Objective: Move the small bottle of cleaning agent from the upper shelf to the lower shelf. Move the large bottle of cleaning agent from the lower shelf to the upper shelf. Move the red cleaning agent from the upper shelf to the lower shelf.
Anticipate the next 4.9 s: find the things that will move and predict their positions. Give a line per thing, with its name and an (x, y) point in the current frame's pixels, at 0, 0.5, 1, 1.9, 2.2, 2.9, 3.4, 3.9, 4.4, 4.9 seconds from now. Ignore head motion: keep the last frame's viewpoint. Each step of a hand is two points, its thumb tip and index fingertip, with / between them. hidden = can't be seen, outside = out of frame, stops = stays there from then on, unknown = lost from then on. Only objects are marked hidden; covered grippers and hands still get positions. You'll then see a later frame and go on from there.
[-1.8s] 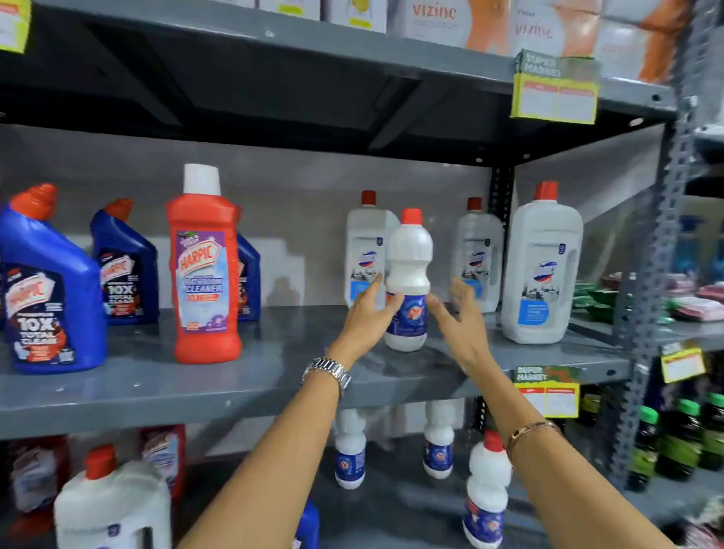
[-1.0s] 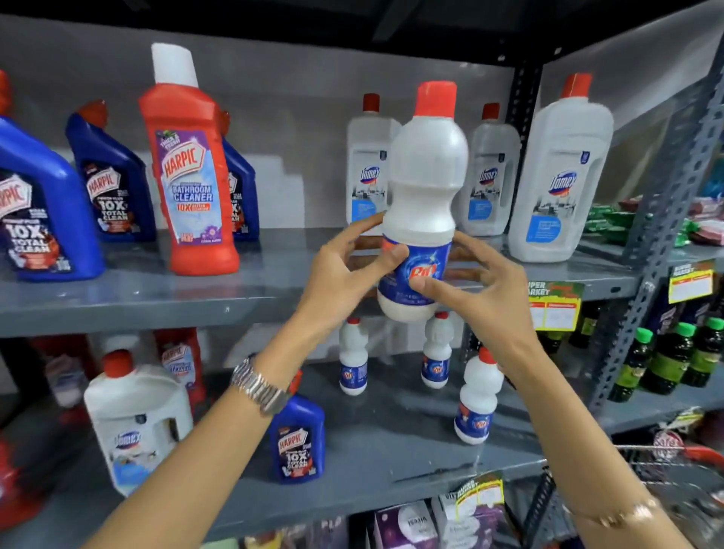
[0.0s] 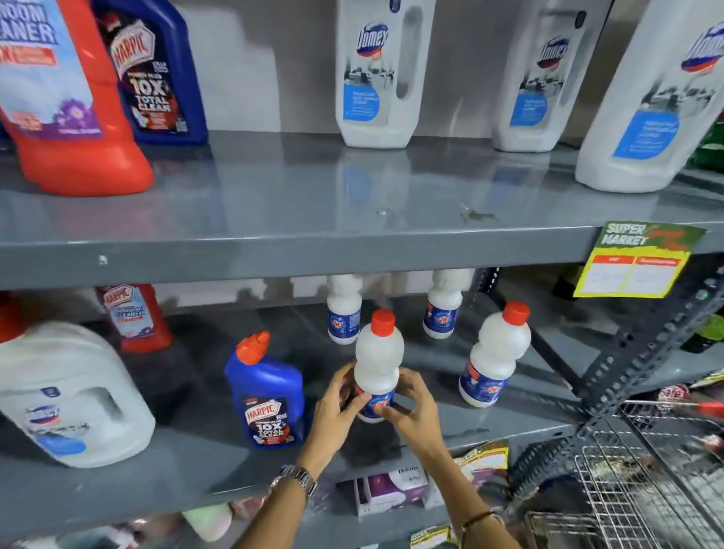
large white Domex bottle with red cap: (65, 392) (65, 392) (65, 392) (66, 402) (46, 430) outside (479, 1) (467, 35) stops
red Harpic bathroom cleaner bottle with white cap: (59, 70) (59, 70) (59, 70) (59, 70) (59, 70) (59, 70) (59, 70) (59, 70) (59, 70) outside
left hand: (367, 396)/(357, 364) (356, 396)/(340, 360) (35, 388)/outside (20, 407)/outside outside unknown
right hand: (378, 410)/(391, 374) (392, 404)/(418, 371) (102, 403)/(137, 347) (72, 405)/(105, 353) (50, 421)/(86, 355) unknown

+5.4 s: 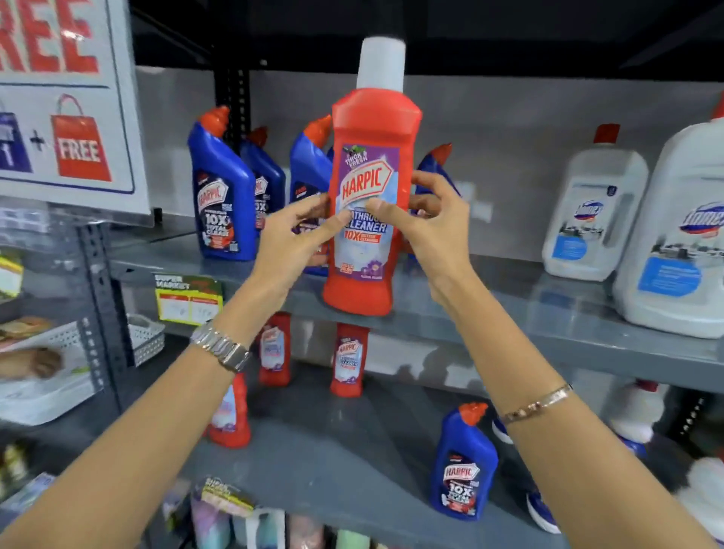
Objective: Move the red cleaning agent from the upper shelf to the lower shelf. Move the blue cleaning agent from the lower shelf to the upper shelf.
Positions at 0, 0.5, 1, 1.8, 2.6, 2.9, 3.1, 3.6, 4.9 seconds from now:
red Harpic bathroom cleaner bottle with white cap: (369, 190) (298, 400) (329, 416) stops
blue Harpic toilet cleaner bottle with red cap: (464, 465) (464, 465) (464, 465) (464, 465) (458, 459) (459, 462) (458, 470) (465, 342) (432, 219)
left hand: (345, 209)/(340, 189) (285, 431)/(284, 402) (313, 433)/(311, 411) (311, 435)/(306, 414) (457, 457)/(444, 433) (455, 458)/(445, 440) (453, 467)/(448, 447) (467, 330)/(453, 286) (418, 200)/(406, 179)
right hand: (367, 203)/(396, 180) (292, 427)/(320, 393) (326, 433)/(347, 409) (356, 474)/(379, 452) (483, 478)/(491, 446) (481, 479)/(488, 453) (478, 482)/(488, 454) (502, 350)/(518, 310) (458, 217)/(470, 196)

